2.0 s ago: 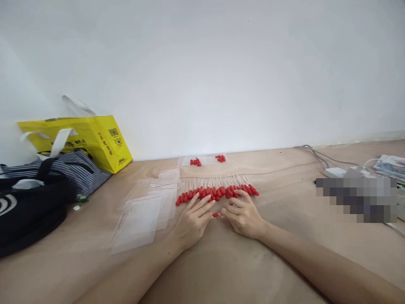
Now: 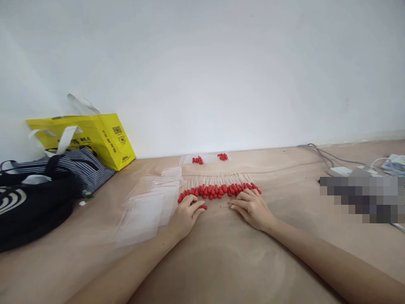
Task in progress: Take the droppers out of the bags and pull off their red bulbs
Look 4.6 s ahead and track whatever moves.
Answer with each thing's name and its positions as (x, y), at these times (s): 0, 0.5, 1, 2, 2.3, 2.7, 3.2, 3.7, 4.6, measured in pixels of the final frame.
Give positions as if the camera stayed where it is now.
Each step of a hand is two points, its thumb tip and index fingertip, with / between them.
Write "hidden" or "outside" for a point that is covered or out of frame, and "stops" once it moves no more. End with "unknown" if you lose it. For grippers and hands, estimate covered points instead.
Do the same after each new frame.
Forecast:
red rubber bulb: hidden hidden hidden (212, 214) (216, 215) (216, 211) (217, 210) (218, 215) (189, 205)
clear glass dropper tube: hidden hidden hidden (221, 211) (224, 213) (224, 210) (224, 211) (224, 216) (233, 201)
left hand: (202, 207)/(205, 204) (202, 206)/(202, 204) (195, 196)/(194, 192) (203, 217)/(211, 218) (207, 217)/(215, 217) (215, 213)/(219, 208) (217, 214)/(219, 208) (216, 215)/(218, 215) (195, 205)/(196, 201)
right hand: (232, 206)/(230, 204) (234, 200)/(231, 199) (230, 199)/(232, 202) (231, 214)/(222, 207) (231, 211)/(224, 210) (230, 211)/(223, 211) (225, 211)/(220, 210) (229, 212)/(224, 216) (238, 205)/(231, 200)

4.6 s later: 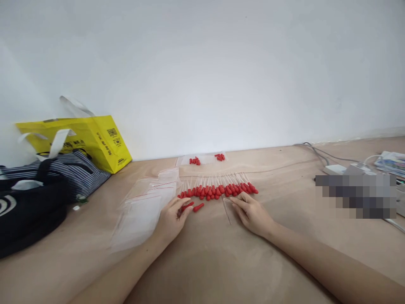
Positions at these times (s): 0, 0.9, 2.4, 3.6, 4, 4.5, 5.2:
clear glass dropper tube: (230, 202) hidden hidden hidden hidden (229, 212) (229, 212)
red rubber bulb: hidden hidden (210, 217) (214, 216) (210, 216) (184, 202) (188, 204)
clear glass dropper tube: hidden hidden (219, 215) (221, 216) (222, 215) (233, 204) (227, 202)
left hand: (192, 207)/(193, 203) (198, 197)/(195, 196) (212, 219)/(215, 210) (213, 218)/(215, 219) (208, 218)/(214, 220) (185, 205)/(189, 197) (190, 206)/(189, 203)
right hand: (236, 206)/(228, 201) (224, 214)/(223, 209) (227, 213)/(219, 214) (229, 213)/(221, 218) (230, 213)/(224, 217) (242, 208)/(230, 200) (227, 211)/(225, 208)

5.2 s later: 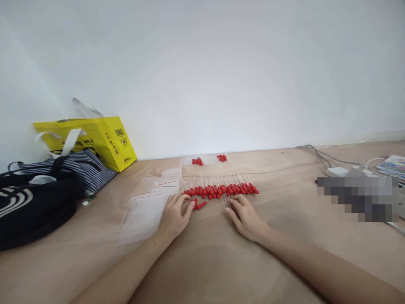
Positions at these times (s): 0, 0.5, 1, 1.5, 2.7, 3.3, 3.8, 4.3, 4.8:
clear glass dropper tube: (228, 201) (231, 206) (234, 211) hidden hidden hidden hidden hidden hidden
red rubber bulb: hidden hidden (230, 188) (225, 193) (211, 214) (214, 231) (213, 232) (211, 231) (188, 204)
clear glass dropper tube: hidden hidden hidden (221, 183) (218, 213) (221, 230) (221, 231) (221, 230) (235, 201)
left hand: (193, 203)/(191, 201) (196, 207)/(196, 206) (197, 208)/(197, 207) (216, 203)/(219, 204) (213, 217)/(217, 210) (213, 235)/(220, 229) (212, 235)/(220, 230) (208, 232)/(218, 230) (194, 212)/(200, 199)
right hand: (229, 209)/(226, 207) (225, 200)/(226, 199) (228, 187)/(230, 188) (228, 197)/(228, 196) (224, 212)/(218, 215) (231, 229)/(224, 236) (231, 231)/(225, 236) (234, 228)/(226, 234) (242, 203)/(233, 197)

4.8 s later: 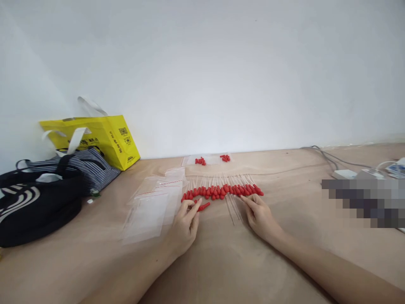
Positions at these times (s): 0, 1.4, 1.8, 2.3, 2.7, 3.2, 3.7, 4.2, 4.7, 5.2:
red rubber bulb: hidden (240, 191) (237, 191) (218, 202) (215, 213) (219, 213) (220, 217) (219, 220) (191, 205) (188, 200)
clear glass dropper tube: hidden hidden hidden (227, 190) (225, 214) (226, 213) (226, 217) (226, 219) (237, 202) (239, 208)
left hand: (198, 213)/(204, 199) (198, 209)/(199, 206) (214, 206)/(215, 210) (220, 205)/(220, 205) (215, 215)/(216, 215) (219, 214)/(223, 209) (217, 219)/(221, 219) (217, 220)/(222, 222) (200, 209)/(205, 202) (190, 200)/(188, 198)
right hand: (247, 204)/(238, 198) (238, 194)/(237, 189) (238, 194)/(235, 192) (236, 212)/(231, 205) (230, 216)/(225, 209) (231, 213)/(224, 213) (231, 214)/(226, 218) (233, 217)/(227, 221) (245, 203)/(237, 199) (243, 203)/(238, 203)

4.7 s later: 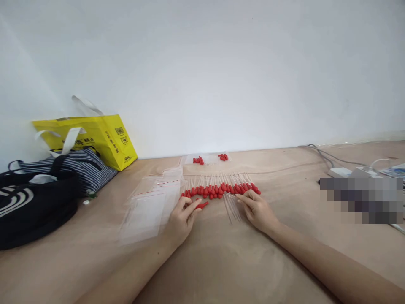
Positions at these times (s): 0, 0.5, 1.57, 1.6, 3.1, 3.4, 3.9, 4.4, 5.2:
red rubber bulb: hidden hidden (240, 189) (240, 189) (214, 213) (216, 217) (216, 220) (207, 216) (180, 200)
clear glass dropper tube: hidden hidden hidden hidden (221, 214) (223, 218) (223, 221) (233, 215) (241, 203)
left hand: (198, 209)/(202, 201) (188, 199)/(186, 198) (211, 217)/(208, 218) (212, 217)/(209, 218) (212, 213)/(215, 209) (214, 217)/(215, 216) (210, 219)/(217, 219) (207, 219)/(211, 222) (182, 201)/(182, 200)
right hand: (242, 202)/(235, 198) (241, 203)/(235, 203) (237, 188)/(238, 190) (237, 188)/(238, 190) (223, 213)/(218, 209) (224, 216)/(222, 215) (228, 220)/(225, 219) (240, 215)/(236, 215) (248, 204)/(239, 201)

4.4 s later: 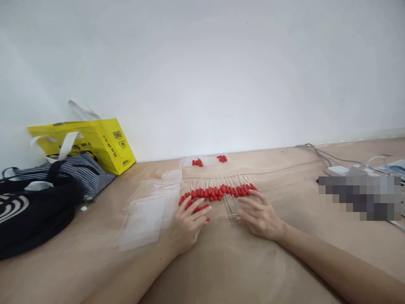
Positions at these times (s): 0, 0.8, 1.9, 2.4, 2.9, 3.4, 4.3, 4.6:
red rubber bulb: (208, 220) (180, 204) hidden hidden hidden hidden hidden hidden
clear glass dropper tube: (234, 217) (242, 205) hidden hidden hidden hidden hidden hidden
red rubber bulb: hidden hidden (244, 192) (223, 215) (214, 211) (218, 215) (206, 212) (193, 203)
clear glass dropper tube: hidden hidden hidden (221, 197) (222, 206) (225, 214) (232, 212) (241, 202)
left hand: (208, 222)/(212, 225) (182, 205)/(182, 204) (191, 207)/(190, 210) (218, 210)/(224, 213) (217, 212)/(217, 211) (219, 216)/(222, 211) (205, 215)/(213, 214) (192, 206)/(196, 200)
right hand: (241, 217)/(237, 217) (249, 206)/(239, 203) (243, 195)/(240, 189) (232, 217)/(222, 215) (232, 211)/(224, 201) (233, 213)/(224, 212) (237, 212)/(231, 213) (246, 204)/(238, 200)

